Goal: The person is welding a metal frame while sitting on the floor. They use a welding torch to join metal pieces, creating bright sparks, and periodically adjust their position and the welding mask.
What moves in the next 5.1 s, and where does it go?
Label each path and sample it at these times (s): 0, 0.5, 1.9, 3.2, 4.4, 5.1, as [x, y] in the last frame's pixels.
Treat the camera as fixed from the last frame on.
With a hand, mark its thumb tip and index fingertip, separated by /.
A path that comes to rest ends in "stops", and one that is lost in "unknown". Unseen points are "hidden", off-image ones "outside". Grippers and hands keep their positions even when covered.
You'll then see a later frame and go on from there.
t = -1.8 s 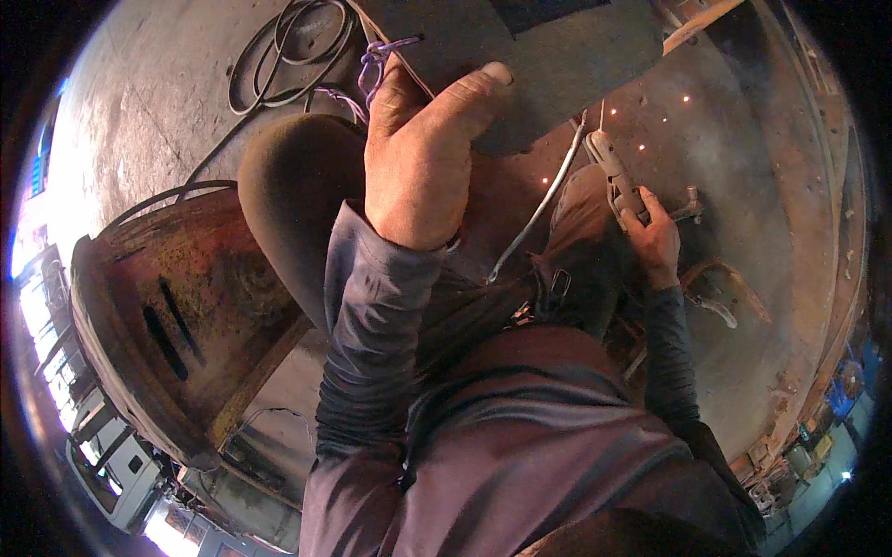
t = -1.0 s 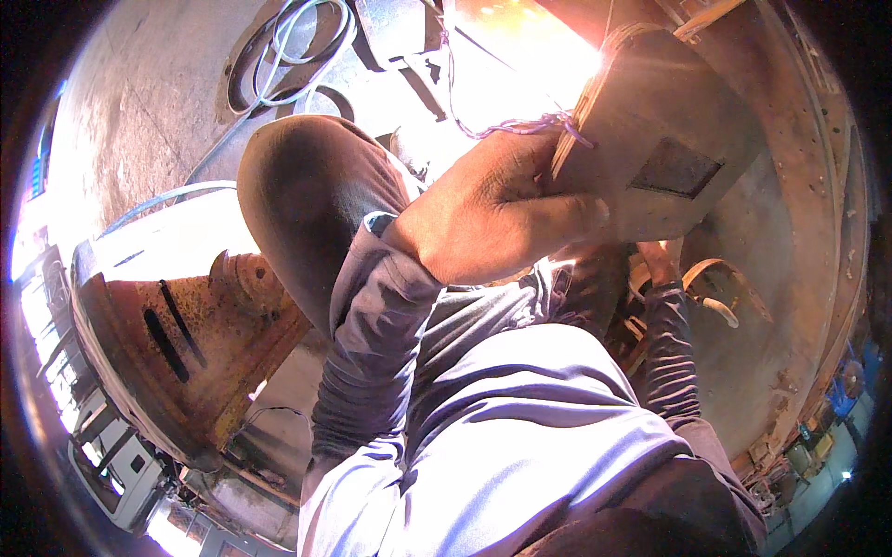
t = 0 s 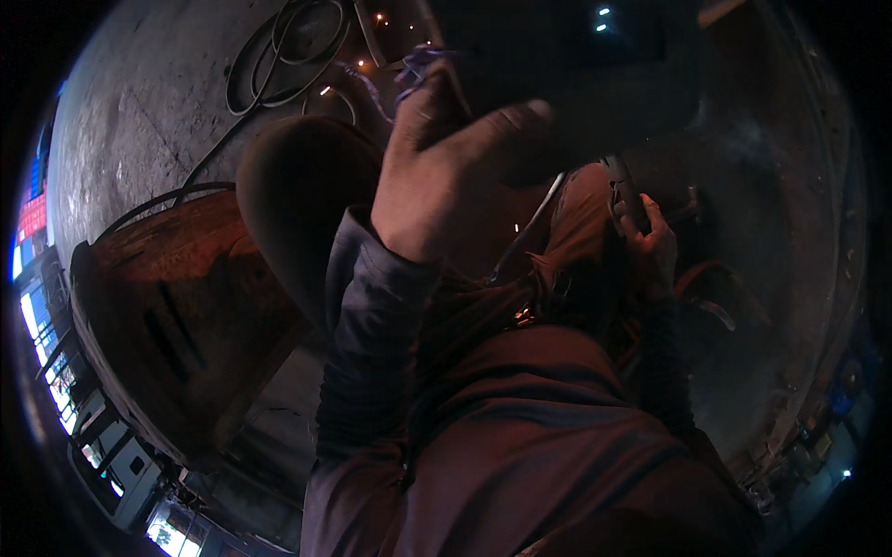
dark handheld welding shield: [578, 70] [544, 63] [642, 120] [668, 128] [540, 62] [657, 127]
welding electrode holder: [626, 192] [616, 176] hidden hidden [621, 175] hidden
left hand: [538, 126]/[533, 100] [495, 78]/[476, 42] [583, 192]/[584, 167] [599, 203]/[607, 181] [479, 89]/[466, 52] [584, 208]/[593, 198]
right hand: [627, 213]/[641, 194] [626, 207]/[644, 188] [630, 221]/[638, 220] [638, 216]/[646, 210] [630, 206]/[644, 187] [634, 228]/[645, 217]

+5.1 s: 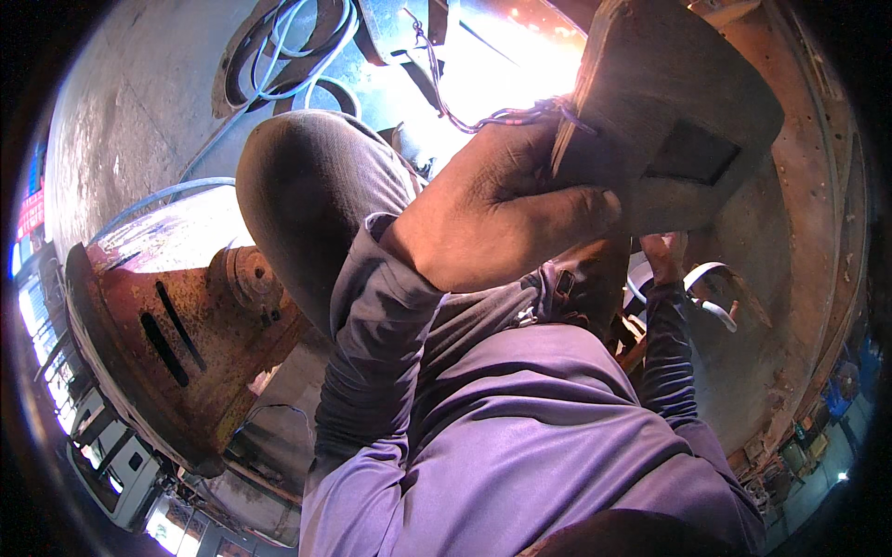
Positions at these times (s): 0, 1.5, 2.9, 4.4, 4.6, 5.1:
dark handheld welding shield: [675, 128] [556, 55] [679, 119] [692, 131] [689, 141] [682, 129]
left hand: [600, 206]/[607, 196] [493, 107]/[496, 73] [612, 201]/[624, 160] [625, 212]/[634, 182] [622, 218]/[635, 185] [609, 216]/[622, 176]
right hand: [637, 224]/[648, 214] [632, 206]/[642, 188] [637, 212]/[651, 201] [652, 220]/[657, 208] [647, 219]/[655, 205] [644, 220]/[649, 205]

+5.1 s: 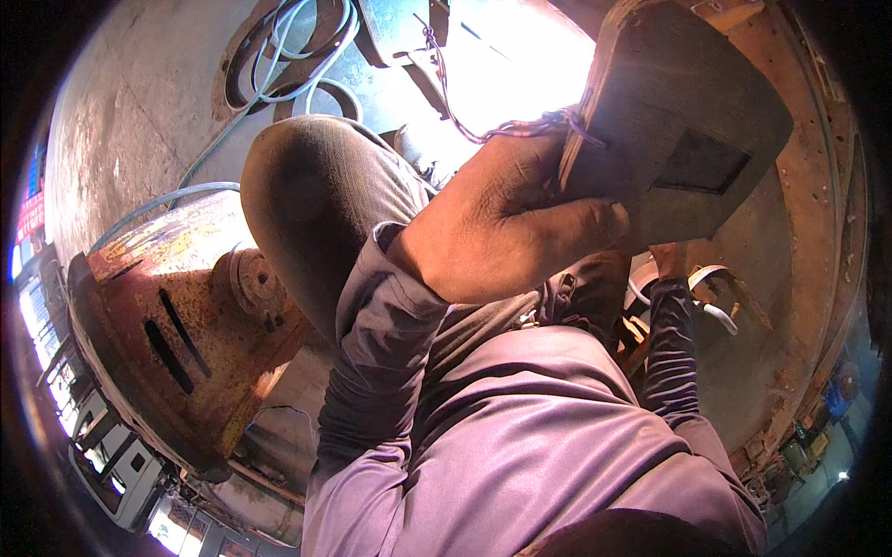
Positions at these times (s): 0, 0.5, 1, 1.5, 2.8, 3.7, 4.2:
dark handheld welding shield: [683, 136] [674, 122] outside outside hidden hidden hidden
welding electrode holder: hidden [650, 227] [708, 182] [668, 174] [664, 168] [669, 156] [649, 127]
left hand: [609, 222]/[623, 182] [587, 186]/[590, 156] [414, 61]/[412, 27] [415, 86]/[396, 44] outside outside outside
right hand: [647, 222]/[652, 207] [647, 218]/[656, 195] [703, 230]/[698, 224] [659, 189]/[665, 181] [629, 231]/[635, 225] [659, 188]/[668, 181] [664, 169]/[670, 170]

